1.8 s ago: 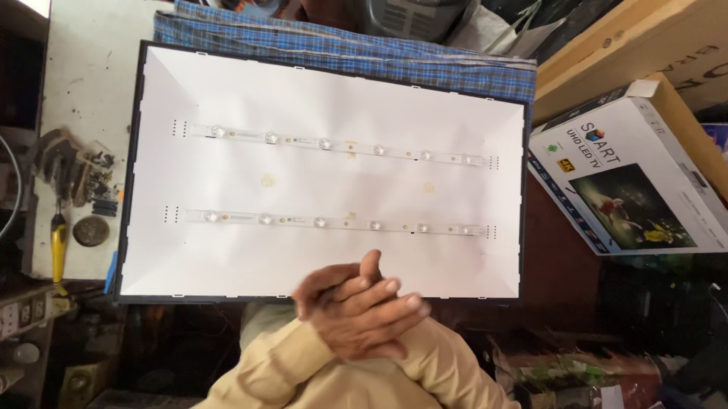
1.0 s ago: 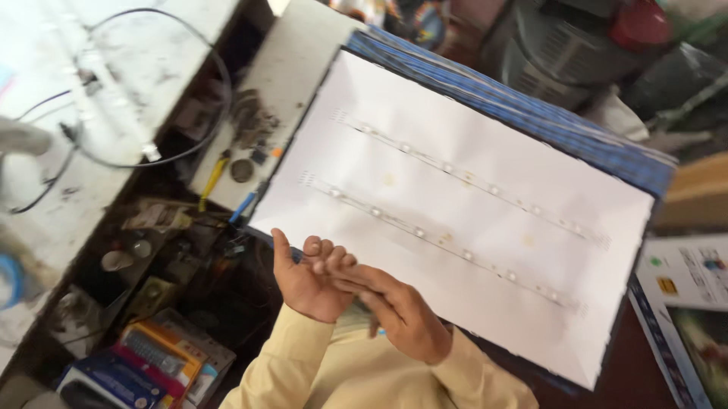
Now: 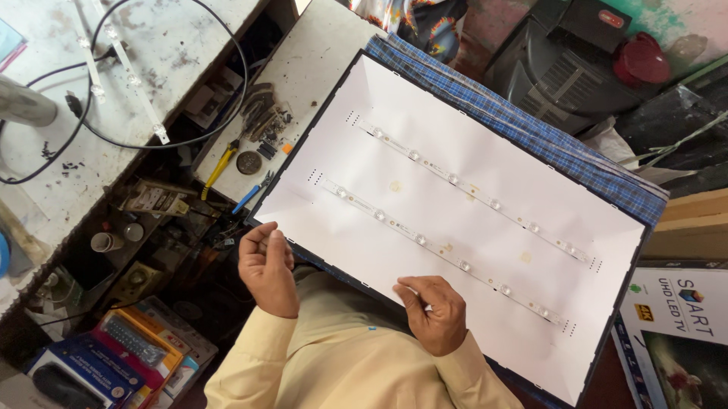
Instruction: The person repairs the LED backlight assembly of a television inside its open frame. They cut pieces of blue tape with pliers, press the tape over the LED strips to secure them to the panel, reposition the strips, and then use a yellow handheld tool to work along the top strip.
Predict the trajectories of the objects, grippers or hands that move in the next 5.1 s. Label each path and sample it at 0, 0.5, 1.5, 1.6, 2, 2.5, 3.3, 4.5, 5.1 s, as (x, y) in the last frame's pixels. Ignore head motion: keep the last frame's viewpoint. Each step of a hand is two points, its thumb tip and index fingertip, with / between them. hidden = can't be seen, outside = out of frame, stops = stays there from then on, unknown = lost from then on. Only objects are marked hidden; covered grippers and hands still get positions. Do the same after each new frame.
roll of blue tape: (2, 254) (2, 254) (2, 254) (2, 254) outside (304, 226) (380, 242) (331, 337) (268, 328)
left hand: (275, 232)/(276, 228) (317, 259)/(375, 246) (121, 240)/(102, 233) (92, 246)/(63, 237) (58, 250)/(53, 242) (312, 253)/(318, 245) (362, 275)/(375, 266) (364, 315)/(368, 293) (303, 305)/(300, 281)
right hand: (401, 285)/(401, 278) (317, 368)/(294, 296) (373, 263)/(369, 257) (372, 263)/(369, 259) (357, 273)/(352, 268) (344, 232)/(350, 193) (415, 241)/(415, 234) (353, 268)/(350, 266) (291, 261)/(292, 261)

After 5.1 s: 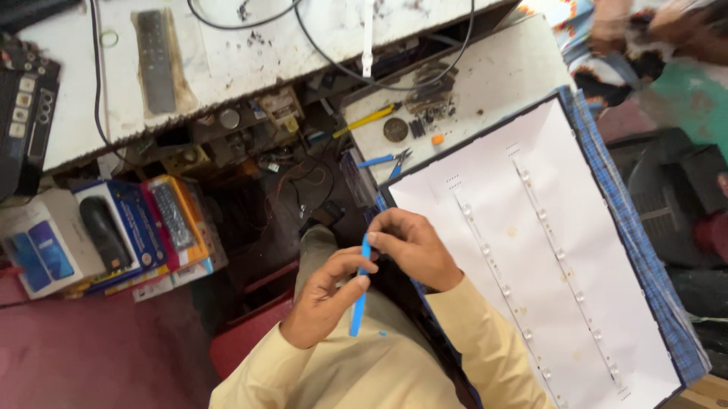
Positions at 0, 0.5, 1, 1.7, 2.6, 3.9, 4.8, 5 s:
roll of blue tape: (359, 298) (310, 253) (351, 235) (422, 288) (447, 314) stops
blue-handled cutting pliers: (390, 162) (412, 160) (433, 157) (442, 401) (461, 369) (513, 331) stops
left hand: (364, 282)/(370, 258) (317, 255)/(323, 218) (356, 245)/(357, 192) (422, 296)/(440, 252) (442, 328)/(472, 278) (441, 341)/(489, 296) (443, 346)/(494, 300) (443, 348)/(490, 300)
right hand: (371, 237)/(371, 236) (347, 164)/(349, 166) (462, 155)/(456, 152) (452, 385)/(421, 364) (461, 362)/(436, 343) (468, 336)/(463, 297) (468, 328)/(466, 291) (467, 326)/(463, 291)

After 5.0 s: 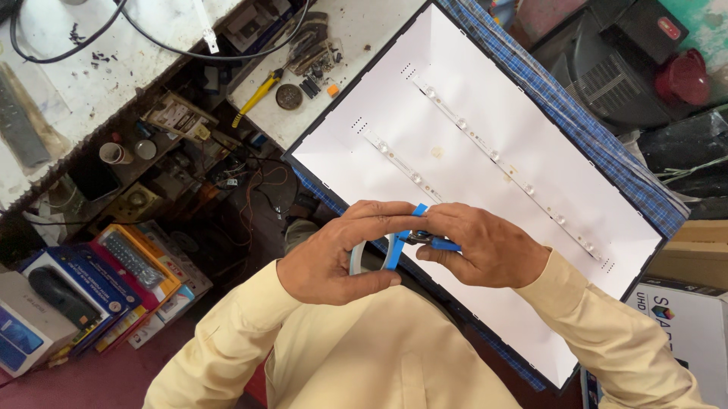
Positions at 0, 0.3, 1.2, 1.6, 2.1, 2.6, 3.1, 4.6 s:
roll of blue tape: (374, 252) (375, 252) (373, 250) (365, 250) (369, 247) (385, 245) (389, 241) (380, 188)
blue-handled cutting pliers: (433, 241) (434, 240) (428, 238) (420, 241) (430, 236) (423, 256) stops
short piece of blue tape: hidden hidden hidden (405, 215) (407, 211) (419, 228) (414, 225) (503, 155)
left hand: (391, 285)/(419, 224) (393, 285)/(420, 225) (389, 281)/(416, 223) (380, 278)/(410, 221) (385, 275)/(415, 217) (395, 281)/(434, 208) (402, 273)/(419, 168) (406, 108)/(418, 101)
right hand: (419, 257)/(404, 226) (420, 257)/(404, 226) (412, 250)/(403, 228) (405, 255)/(405, 235) (423, 251)/(432, 216) (420, 230)/(414, 226) (428, 217)/(423, 214) (472, 177)/(502, 157)

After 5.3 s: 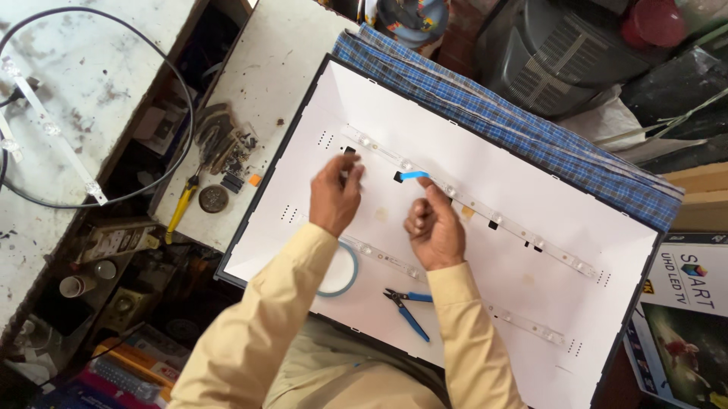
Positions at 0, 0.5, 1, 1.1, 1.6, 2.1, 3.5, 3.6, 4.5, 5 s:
short piece of blue tape: (414, 175) (389, 181) (383, 181) (382, 179) (375, 167) (378, 166) (373, 161) (375, 163) stops
left hand: (360, 165)/(361, 158) (377, 176)/(380, 180) (373, 173)/(374, 179) (372, 171)/(373, 178) (355, 173)/(354, 168) (369, 194)/(376, 168) (376, 159)/(296, 97) (377, 160)/(300, 98) (395, 208)/(394, 174) (400, 206)/(400, 173)
right hand: (430, 189)/(421, 182) (403, 196)/(392, 185) (404, 181)/(398, 185) (398, 179)/(395, 184) (392, 169)/(390, 178) (393, 169)/(391, 179) (403, 181)/(387, 163) (411, 185)/(393, 166) (407, 175)/(407, 167) (415, 172)/(412, 166)

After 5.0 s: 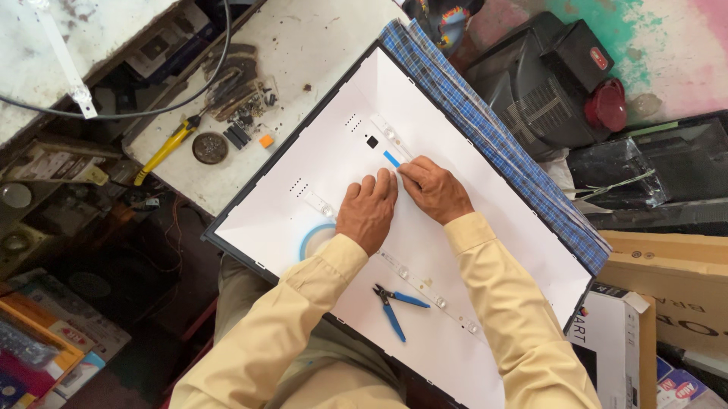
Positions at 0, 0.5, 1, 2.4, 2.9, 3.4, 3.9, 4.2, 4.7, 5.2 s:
right hand: (404, 176)/(402, 169) (407, 173)/(409, 168) (408, 173)/(411, 168) (412, 169)/(413, 166) (410, 171)/(414, 167) (414, 170)/(415, 167) (413, 170)/(418, 167) (416, 169)/(417, 163) (413, 172)/(421, 167) (415, 161)/(421, 157)

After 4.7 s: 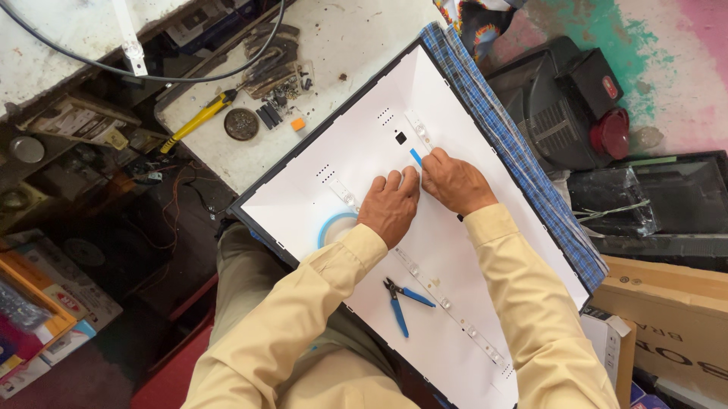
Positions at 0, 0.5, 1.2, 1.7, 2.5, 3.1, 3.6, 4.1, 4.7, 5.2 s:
short piece of blue tape: (416, 157) (417, 157) (525, 126) hidden hidden hidden hidden hidden hidden hidden
white LED backlight strip: (494, 227) (494, 227) (494, 227) (494, 227) (498, 230) (479, 229) (480, 230) (495, 236) (480, 233) (471, 231)
left hand: (402, 201)/(407, 184) (401, 200)/(407, 182) (391, 200)/(403, 173) (365, 157)/(386, 136) (358, 116)/(376, 115) (351, 124)/(367, 124) (349, 123)/(369, 122) (350, 122)/(361, 119) (328, 108)/(338, 107) (348, 115)/(355, 116)
right hand: (424, 175)/(433, 171) (428, 164)/(435, 161) (523, 123)/(538, 124) (584, 153)/(580, 159) (449, 217)/(459, 203) (433, 218)/(439, 210) (432, 219)/(437, 210) (498, 241)/(503, 235) (491, 304)/(503, 295) (495, 304)/(505, 294)

